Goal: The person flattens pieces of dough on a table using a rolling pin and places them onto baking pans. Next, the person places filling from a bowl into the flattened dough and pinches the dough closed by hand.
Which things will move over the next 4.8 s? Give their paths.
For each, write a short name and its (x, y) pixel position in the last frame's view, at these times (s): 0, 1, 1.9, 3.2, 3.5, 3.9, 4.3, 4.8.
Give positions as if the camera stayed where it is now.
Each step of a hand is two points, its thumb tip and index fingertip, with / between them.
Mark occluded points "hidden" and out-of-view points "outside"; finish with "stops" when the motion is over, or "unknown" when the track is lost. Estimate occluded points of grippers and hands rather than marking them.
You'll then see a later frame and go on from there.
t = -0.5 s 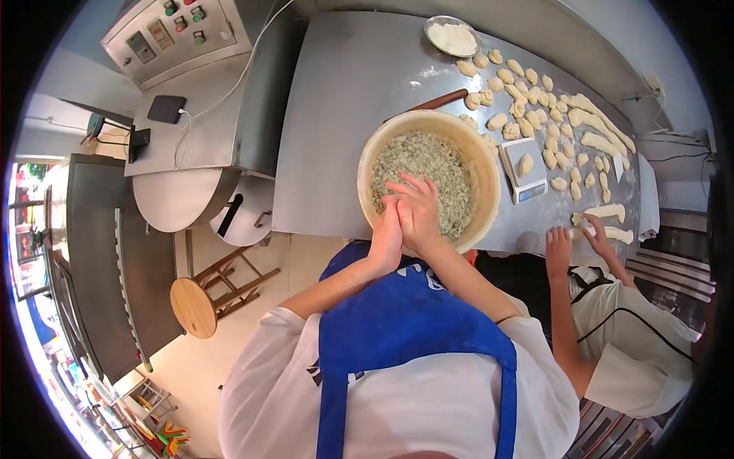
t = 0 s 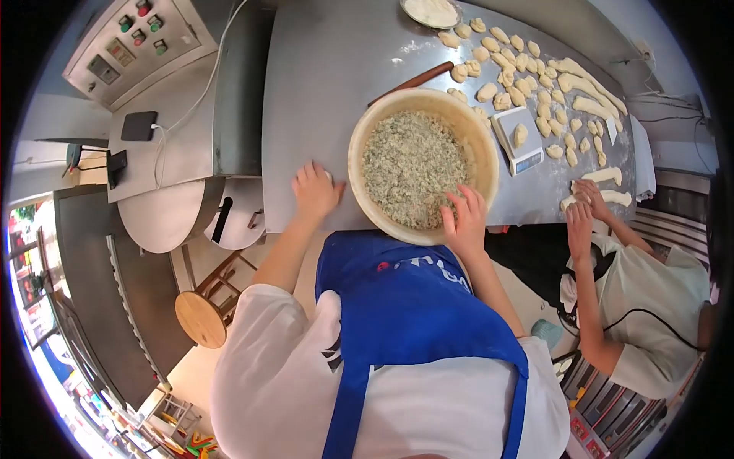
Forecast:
round flattened dough piece: (328, 178) (328, 185) (365, 70) (405, 59) stops
small dough lump: (486, 123) (486, 123) (486, 123) (447, 185) (453, 196) (446, 184) hidden hidden
left hand: (341, 186)/(322, 163) (342, 147)/(316, 124) (360, 71)/(355, 71) (438, 183)/(449, 176) (440, 183)/(450, 178) (448, 184)/(451, 169) (421, 178)/(448, 171) (421, 180)/(434, 175)
right hand: (446, 206)/(451, 192) (443, 207)/(446, 204) (488, 147)/(490, 148) (453, 181)/(445, 169) (458, 202)/(471, 174) (465, 188)/(461, 177) (440, 192)/(440, 185) (439, 192)/(429, 176)

